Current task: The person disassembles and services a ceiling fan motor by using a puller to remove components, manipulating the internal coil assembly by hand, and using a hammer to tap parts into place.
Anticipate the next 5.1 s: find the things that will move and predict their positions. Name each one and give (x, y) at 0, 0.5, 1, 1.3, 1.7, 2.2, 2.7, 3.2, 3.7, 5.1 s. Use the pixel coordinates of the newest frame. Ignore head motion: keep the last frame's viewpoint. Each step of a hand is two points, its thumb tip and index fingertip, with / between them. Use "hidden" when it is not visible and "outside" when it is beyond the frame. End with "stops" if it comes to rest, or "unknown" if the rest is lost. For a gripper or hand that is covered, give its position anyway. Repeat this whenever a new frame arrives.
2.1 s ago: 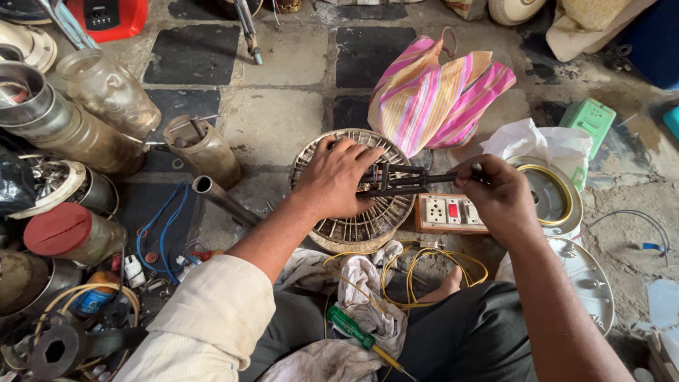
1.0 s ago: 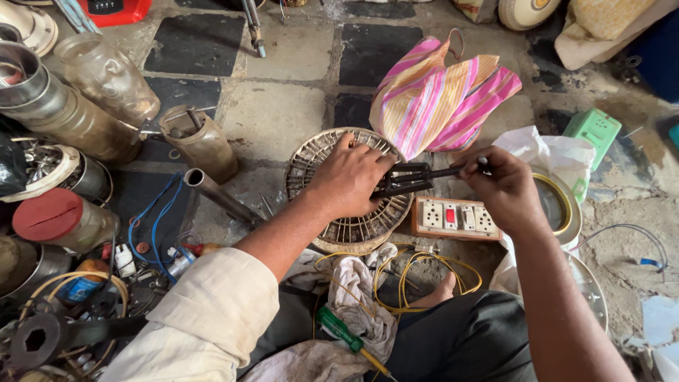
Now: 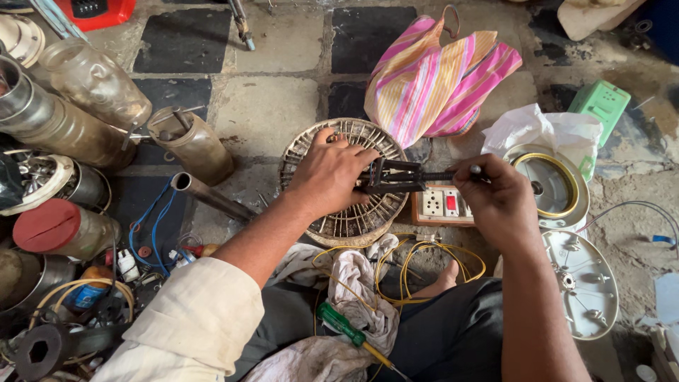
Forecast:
black bearing puller with T-handle: (412, 176) (416, 173) (408, 163) (405, 167) (409, 173) (413, 179) (413, 181) (413, 183) stops
left hand: (363, 205)/(370, 158) (370, 201)/(372, 151) (370, 198)/(366, 149) (362, 198)/(362, 151) (373, 199)/(380, 134) (353, 198)/(363, 160) (366, 210)/(370, 157) (356, 212)/(366, 160) (357, 213)/(366, 164) (357, 216)/(372, 158)
right hand: (462, 184)/(462, 179) (458, 175)/(466, 175) (460, 155)/(455, 149) (452, 165)/(452, 160) (456, 179)/(462, 174) (457, 186)/(462, 184) (455, 185)/(460, 181) (466, 176)/(459, 181) (474, 201)/(476, 180) (458, 189)/(461, 178)

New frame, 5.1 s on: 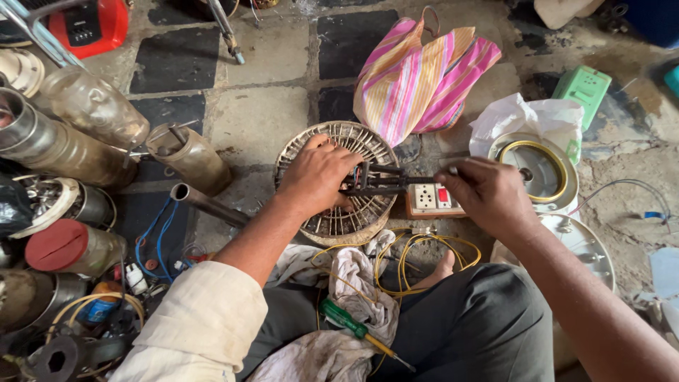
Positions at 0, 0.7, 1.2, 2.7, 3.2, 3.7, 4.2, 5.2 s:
black bearing puller with T-handle: (397, 180) (396, 179) (401, 179) (393, 179) (384, 163) (382, 169) (390, 166) (393, 162)
left hand: (349, 213)/(359, 157) (341, 210)/(354, 154) (332, 208)/(318, 130) (342, 199)/(344, 164) (337, 199)/(337, 154) (335, 199)/(338, 153) (339, 197)/(342, 150) (341, 195)/(348, 147)
right hand: (441, 179)/(443, 168) (443, 176)/(447, 166) (454, 177)/(455, 170) (445, 175)/(443, 167) (491, 158)/(455, 172) (451, 180)/(437, 159) (450, 170)/(437, 155) (436, 139)/(445, 135)

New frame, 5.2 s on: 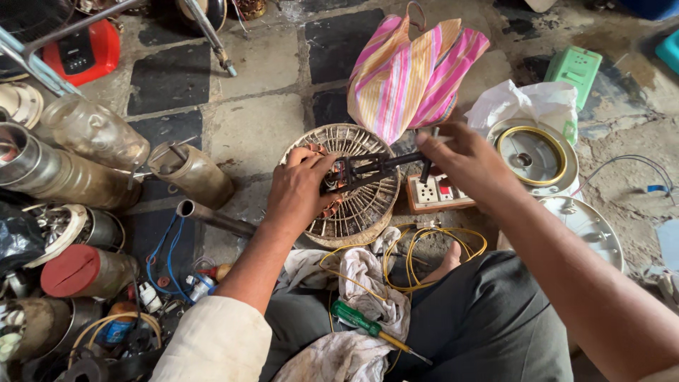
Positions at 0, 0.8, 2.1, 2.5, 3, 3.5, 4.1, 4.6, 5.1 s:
black bearing puller with T-handle: (384, 164) (385, 165) (392, 166) (396, 164) (398, 169) (391, 165) (389, 169) (405, 188) (387, 168)
fan motor stator with copper coils: (323, 178) (325, 181) (328, 180) (329, 179) (331, 179) (329, 176) (327, 178) (346, 182) (330, 178)
left hand: (336, 201)/(338, 153) (337, 202)/(337, 156) (342, 199)/(340, 157) (343, 199)/(341, 154) (345, 197)/(345, 156) (345, 198)/(343, 155) (349, 202)/(345, 156) (358, 215)/(357, 165) (351, 200)/(346, 157)
right hand: (424, 138)/(434, 133) (442, 122)/(443, 108) (437, 160)/(455, 157) (459, 145)/(453, 118) (442, 144)/(439, 134) (429, 168)/(410, 146) (411, 165)/(419, 160) (429, 188)/(430, 183) (422, 152)/(429, 163)

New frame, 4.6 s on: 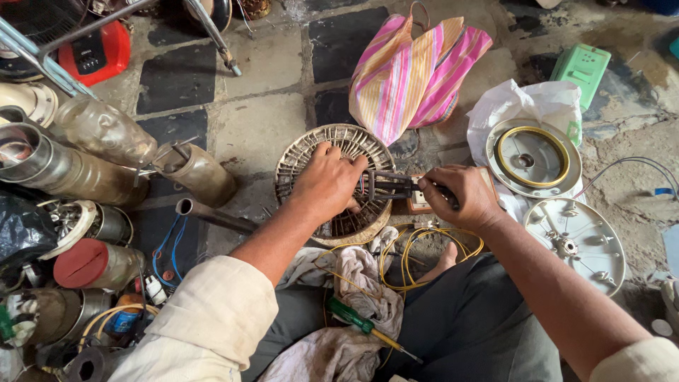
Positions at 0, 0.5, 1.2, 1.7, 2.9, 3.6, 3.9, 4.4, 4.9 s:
black bearing puller with T-handle: (401, 187) (382, 167) (365, 163) (377, 176) (382, 173) (367, 172) (367, 170) (369, 161) (374, 164)
fan motor stator with copper coils: (344, 180) (328, 177) (321, 188) (319, 183) (326, 182) (312, 190) (302, 188) (320, 191) (305, 188)
left hand: (355, 213)/(354, 164) (348, 198)/(344, 156) (335, 200)/(331, 160) (337, 201)/(339, 165) (349, 206)/(349, 157) (336, 204)/(319, 155) (335, 200)/(309, 150) (282, 174)/(295, 190) (291, 162)/(291, 169)
right hand: (424, 188)/(426, 182) (416, 152)/(425, 163) (394, 128)/(400, 152) (417, 173)/(420, 143) (422, 143)/(424, 140) (409, 146)/(398, 150) (406, 145)/(400, 146) (404, 132)/(399, 131) (414, 140)/(412, 139)

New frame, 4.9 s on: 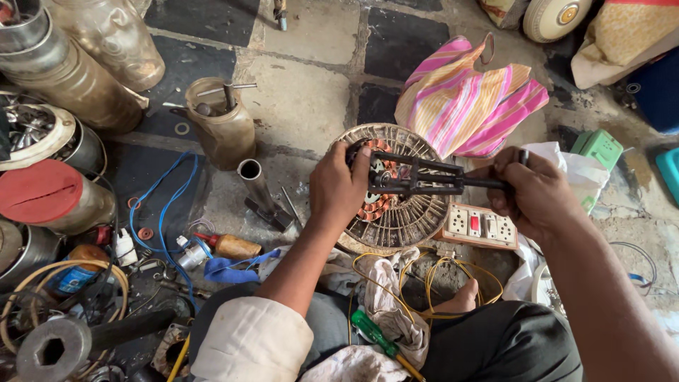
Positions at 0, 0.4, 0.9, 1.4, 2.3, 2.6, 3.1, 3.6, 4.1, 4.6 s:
black bearing puller with T-handle: (443, 178) (456, 195) (463, 203) (462, 200) (419, 149) (422, 149) (427, 146) (433, 148) (430, 148) (440, 148)
fan motor stator with copper coils: (369, 180) (381, 180) (391, 184) (390, 183) (381, 182) (384, 185) stops
left hand: (366, 148)/(355, 154) (384, 155)/(368, 149) (395, 161)/(383, 142) (391, 159)/(385, 138) (368, 179)/(362, 138) (402, 194)/(392, 144) (407, 189)/(388, 144) (408, 189)/(389, 143) (410, 189)/(390, 145) (413, 191)/(392, 150)
right hand: (499, 170)/(501, 168) (517, 194)/(512, 190) (525, 209)/(520, 202) (522, 200)/(515, 195) (456, 103)/(448, 113) (449, 98)/(447, 110) (495, 128)/(489, 102) (486, 138)/(501, 98) (476, 136)/(462, 83) (518, 97)/(506, 94)

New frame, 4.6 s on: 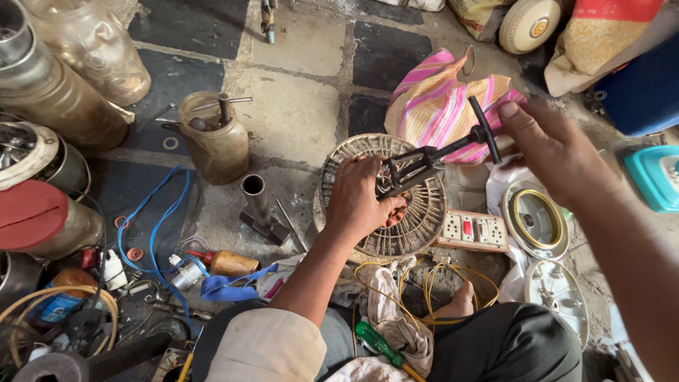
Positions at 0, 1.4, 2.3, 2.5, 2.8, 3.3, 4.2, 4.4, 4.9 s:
black bearing puller with T-handle: (429, 159) (420, 170) (408, 166) (411, 172) (430, 169) hidden hidden hidden (440, 190)
fan motor stator with copper coils: (380, 197) (383, 205) (382, 212) (383, 212) (385, 214) (381, 225) (381, 227) (385, 221) (391, 218)
left hand: (404, 201)/(383, 161) (408, 208)/(387, 171) (388, 217)/(380, 184) (388, 219)/(383, 187) (388, 219)/(379, 189) (383, 224)/(379, 193) (385, 221)/(381, 203) (384, 223)/(379, 202) (391, 222)/(386, 197)
right hand: (504, 111)/(490, 108) (482, 141)/(482, 106) (400, 157)/(412, 139) (420, 165)/(401, 140) (440, 155)/(409, 135) (399, 147)/(403, 113) (398, 169)/(406, 160) (401, 171)/(402, 166) (417, 130)/(409, 78)

